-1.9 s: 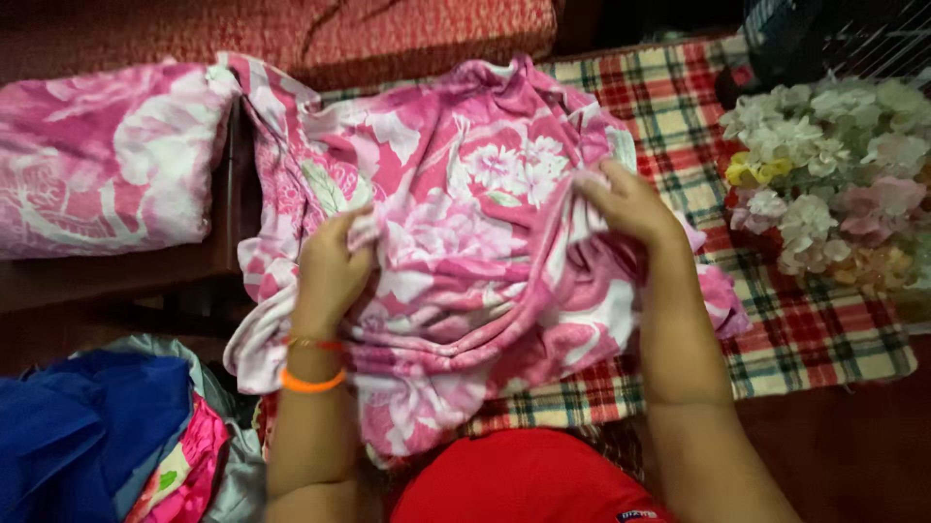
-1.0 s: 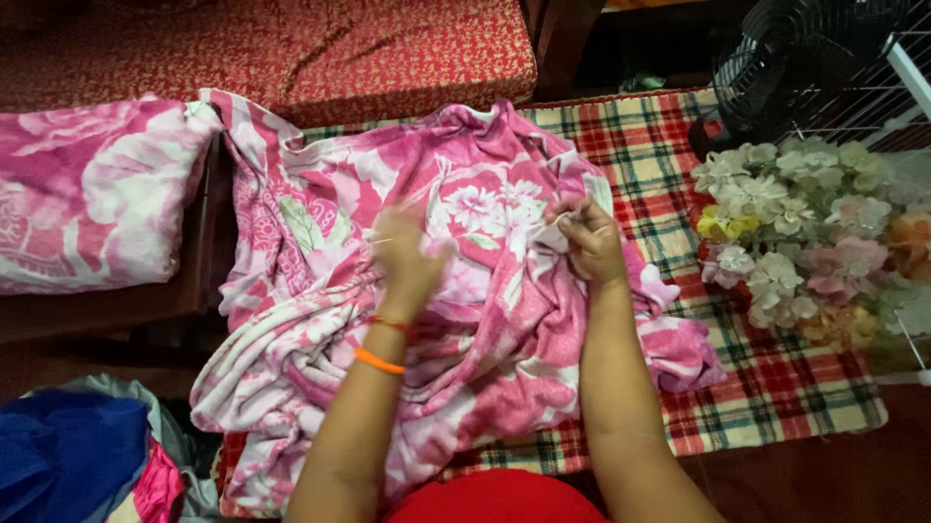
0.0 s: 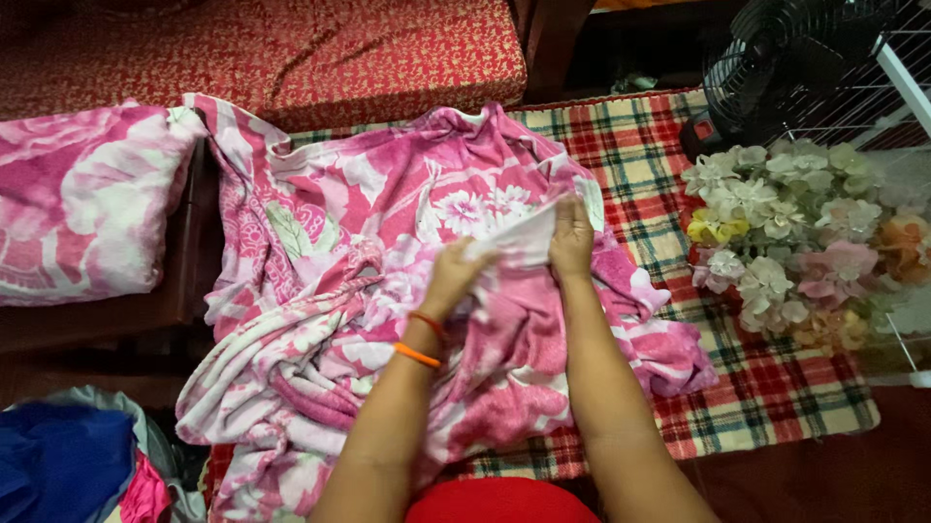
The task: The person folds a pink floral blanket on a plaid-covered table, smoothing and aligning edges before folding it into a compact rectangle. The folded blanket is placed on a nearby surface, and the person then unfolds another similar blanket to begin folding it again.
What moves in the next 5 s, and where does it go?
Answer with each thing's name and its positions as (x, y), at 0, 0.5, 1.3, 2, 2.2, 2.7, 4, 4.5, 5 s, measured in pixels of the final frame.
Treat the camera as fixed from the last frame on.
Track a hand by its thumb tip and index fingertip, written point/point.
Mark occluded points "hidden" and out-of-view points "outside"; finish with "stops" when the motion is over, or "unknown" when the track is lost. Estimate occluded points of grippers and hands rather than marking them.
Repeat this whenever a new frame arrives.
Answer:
pink floral blanket: (422, 298) (417, 299) (419, 302) (421, 309) (420, 319) (430, 317) (428, 307) stops
left hand: (497, 253)/(492, 250) (493, 248)/(494, 242) (492, 276)/(499, 259) (498, 270)/(510, 250) (494, 274)/(519, 230) (512, 288)/(520, 267) (442, 260)/(440, 256) (478, 280)/(472, 265) (442, 289)/(431, 288)
right hand: (561, 201)/(552, 199) (542, 212)/(541, 199) (544, 160)/(540, 152) (523, 261)/(517, 255) (556, 283)/(558, 278) (643, 273)/(640, 270) (617, 218)/(618, 210) (484, 277)/(473, 241) (530, 229)/(529, 225)

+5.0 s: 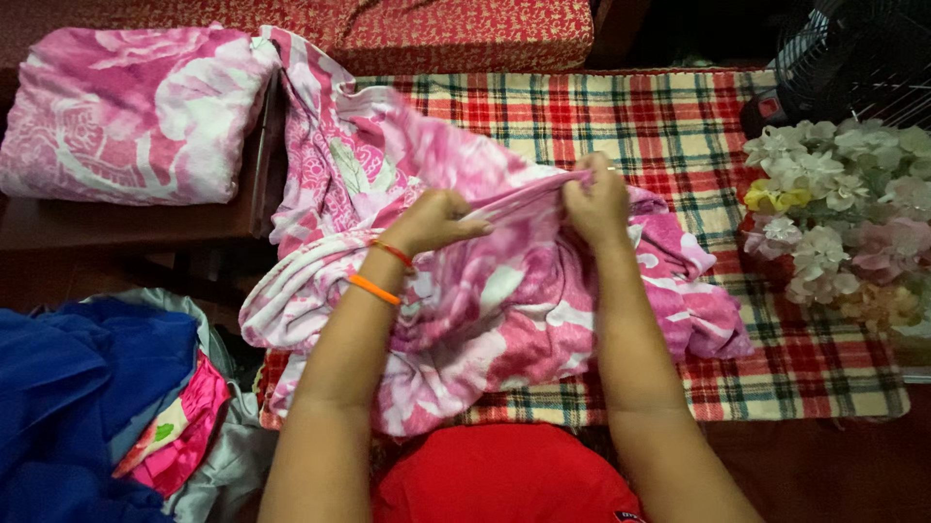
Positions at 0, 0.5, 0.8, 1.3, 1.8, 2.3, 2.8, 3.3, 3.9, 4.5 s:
pink floral blanket: (463, 254) (462, 261) (461, 266) (478, 277) (476, 276) (482, 280) (489, 276) stops
left hand: (486, 234)/(474, 233) (501, 216)/(495, 206) (504, 256)/(498, 235) (402, 216)/(375, 204) (428, 253)/(424, 238) (469, 259)/(464, 234) (375, 254)/(366, 247) (302, 197)/(307, 172) (382, 157)/(358, 165) (384, 140)/(361, 133)
right hand: (577, 186)/(578, 181) (541, 221)/(540, 178) (537, 222)/(542, 206) (625, 168)/(626, 170) (619, 185)/(624, 160) (500, 229)/(502, 205) (556, 206)/(563, 194) (632, 201)/(637, 190) (626, 201)/(633, 191) (624, 197)/(633, 191)

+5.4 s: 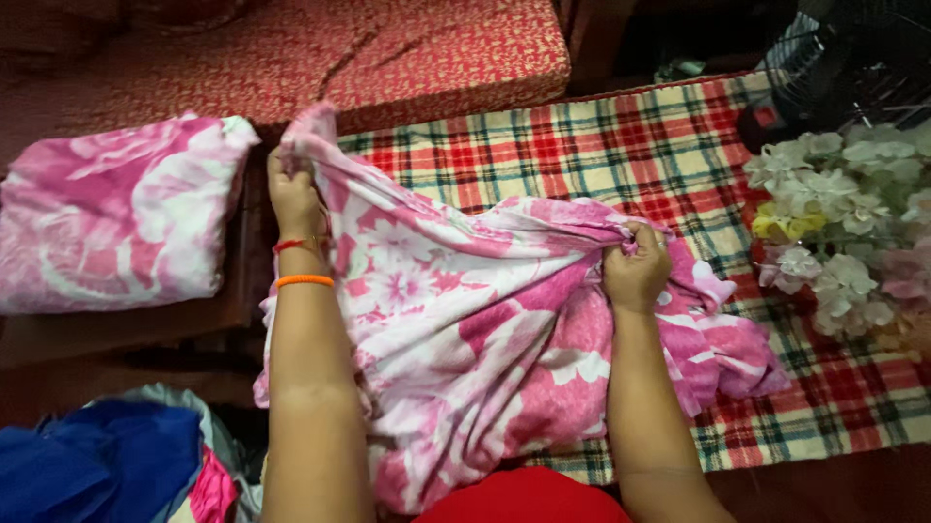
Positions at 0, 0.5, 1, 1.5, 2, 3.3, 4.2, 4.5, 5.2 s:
pink floral blanket: (487, 320) (491, 321) (492, 339) (495, 338) (493, 350) (501, 351) (521, 312) (508, 316) (517, 318)
left hand: (312, 170)/(302, 148) (335, 174)/(330, 169) (303, 367)/(295, 343) (328, 313)/(310, 310) (288, 292)/(316, 255) (427, 246)/(420, 212) (319, 371)/(328, 355) (276, 384)/(254, 356) (365, 356)/(369, 329)
right hand: (613, 231)/(624, 227) (618, 229)/(626, 224) (618, 236)/(628, 225) (630, 228)/(639, 223) (627, 276)/(637, 241) (472, 251)/(452, 203) (630, 93)/(634, 84) (625, 102)/(627, 88) (582, 242)/(577, 215)

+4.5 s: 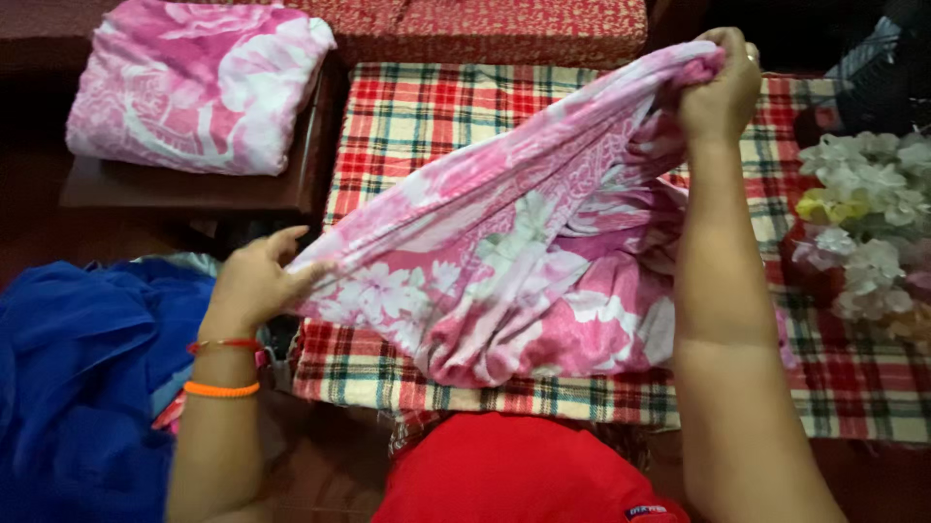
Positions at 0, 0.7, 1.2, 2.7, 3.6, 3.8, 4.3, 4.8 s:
pink floral blanket: (545, 247) (550, 257) (446, 217) (507, 234) (506, 239) (505, 236) (511, 221) (475, 175)
left hand: (320, 268)/(301, 243) (404, 262)/(412, 238) (326, 73)/(346, 55) (360, 204)/(357, 180) (315, 150)/(317, 142) (321, 146)/(320, 143) (302, 136)/(299, 121) outside
right hand: (700, 62)/(705, 48) (625, 199)/(624, 174) (541, 264)/(536, 261) (707, 206)/(711, 144) (693, 221)/(697, 196) (687, 219)/(690, 192) (734, 129)/(737, 142) outside

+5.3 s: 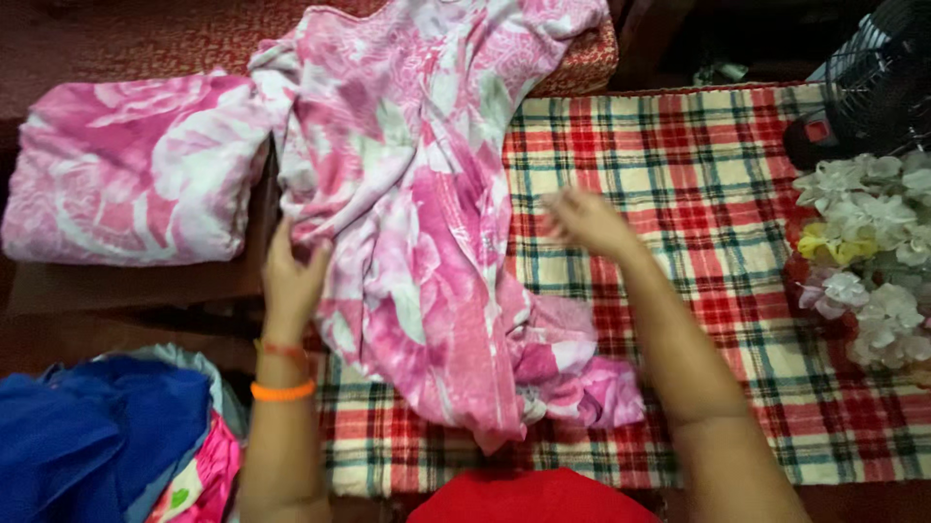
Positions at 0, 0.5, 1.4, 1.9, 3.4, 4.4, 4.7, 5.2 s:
pink floral blanket: (422, 218) (431, 230) (492, 222) (480, 220) (480, 266) (481, 264) (484, 276) (480, 365)
left hand: (328, 245)/(289, 216) (349, 282)/(347, 283) (381, 292)/(397, 274) (476, 303)/(485, 274) (205, 342)/(204, 326) (295, 373)/(241, 351) (191, 376)/(195, 357) (129, 449)/(131, 408)
right hand: (542, 195)/(540, 209) (546, 240)/(543, 236) (744, 195)/(694, 184) (653, 251)/(644, 229) (724, 285)/(721, 267) (643, 331)/(681, 323) (750, 320)/(774, 289) (796, 397)/(810, 394)

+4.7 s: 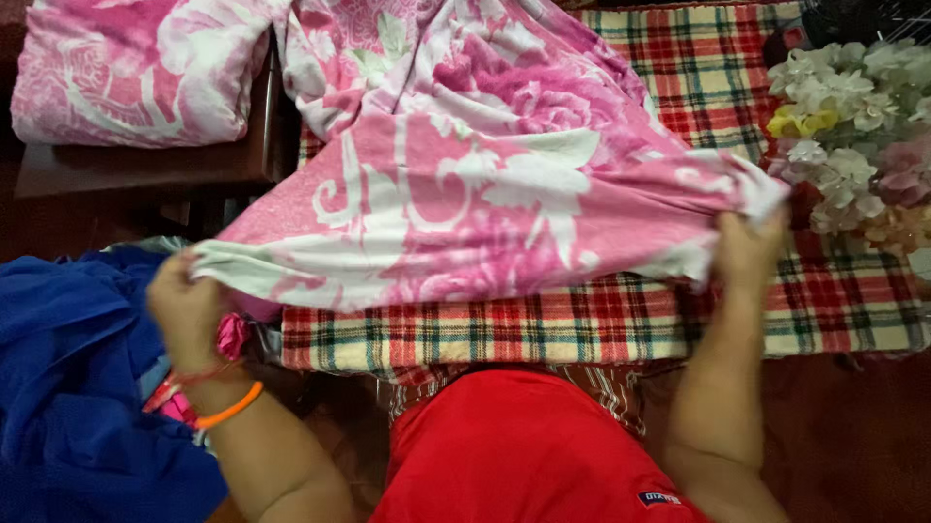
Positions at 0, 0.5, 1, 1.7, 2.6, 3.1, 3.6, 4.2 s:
pink floral blanket: (473, 174) (466, 242) (478, 213) (467, 198) (467, 185) (480, 189) (499, 214) (483, 218)
left hand: (209, 265)/(213, 248) (158, 293)/(159, 257) (300, 227)/(313, 214) (216, 270)/(212, 256) (311, 205)/(293, 214) (276, 222)/(278, 232) (280, 244)/(258, 219) (192, 275)/(178, 255)
right hand: (723, 219)/(746, 190) (763, 285)/(779, 288) (647, 186)/(684, 172) (730, 190)/(753, 182) (646, 149)/(689, 136) (747, 210)/(753, 232) (732, 231)/(756, 214) (668, 165)/(681, 155)

